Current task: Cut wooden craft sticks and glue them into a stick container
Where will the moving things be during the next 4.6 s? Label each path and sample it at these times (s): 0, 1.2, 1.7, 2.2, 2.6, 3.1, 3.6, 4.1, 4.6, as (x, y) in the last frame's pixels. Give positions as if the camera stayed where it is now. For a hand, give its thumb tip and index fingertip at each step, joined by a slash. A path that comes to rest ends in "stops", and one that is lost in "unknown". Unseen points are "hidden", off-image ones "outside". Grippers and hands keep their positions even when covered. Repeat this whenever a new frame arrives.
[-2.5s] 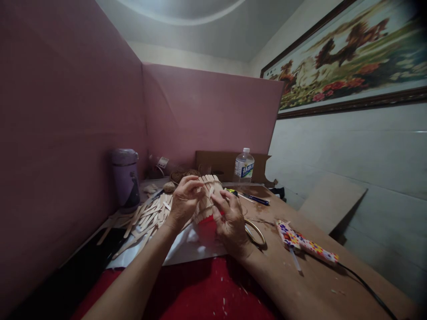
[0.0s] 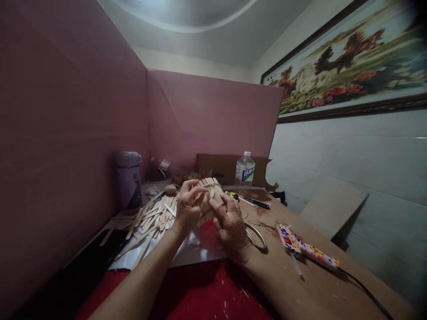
left hand: (204, 193)/(208, 193) (206, 194)/(208, 194) (206, 195)/(208, 195) (202, 193)/(206, 184) (205, 191)/(200, 187) (206, 192)/(199, 189) stops

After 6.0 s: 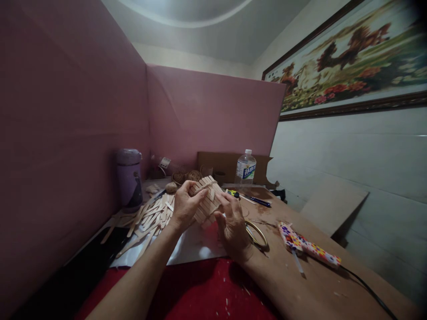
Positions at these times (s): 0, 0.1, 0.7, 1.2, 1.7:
right hand: (216, 213)/(216, 194) (216, 213)/(215, 195) (216, 212)/(215, 195) (212, 214)/(209, 198) (261, 189)/(257, 192)

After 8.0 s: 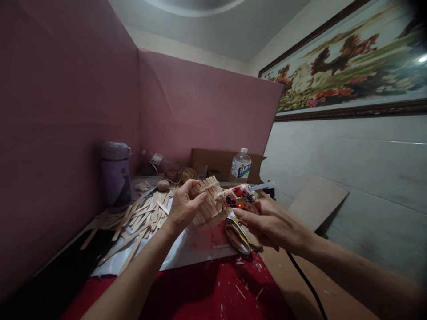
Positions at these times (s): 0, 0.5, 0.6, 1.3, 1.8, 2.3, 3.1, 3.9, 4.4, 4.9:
floral hot glue gun: (244, 198) (266, 212) (270, 215) (290, 228) (286, 234) (295, 240) stops
left hand: (206, 194)/(204, 188) (206, 193)/(204, 188) (206, 194)/(204, 188) (208, 192)/(204, 187) (207, 193)/(204, 188) (206, 192)/(202, 186) (199, 191)/(201, 191) (198, 183)/(200, 186) (204, 183)/(205, 186) (201, 189)/(200, 191)

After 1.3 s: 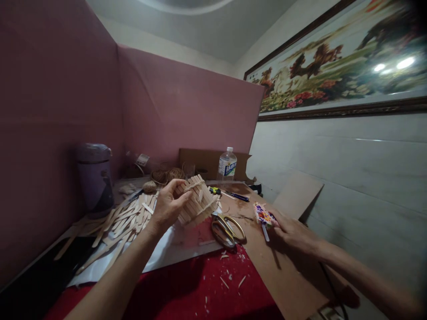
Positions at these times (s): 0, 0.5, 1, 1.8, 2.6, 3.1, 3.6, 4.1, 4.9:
wooden craft stick container: (197, 201) (196, 200) (194, 199) (191, 196) stops
floral hot glue gun: (271, 220) (268, 226) (275, 231) stops
left hand: (192, 192)/(189, 187) (192, 192)/(189, 187) (191, 192)/(188, 186) (184, 191)/(186, 190) (183, 183)/(185, 186) (189, 183)/(190, 185) (186, 188)/(186, 191) (190, 189)/(187, 189) (192, 187)/(187, 189)
right hand: (271, 222)/(261, 210) (266, 225)/(261, 218) (205, 202)/(201, 203) (184, 213)/(201, 182) stops

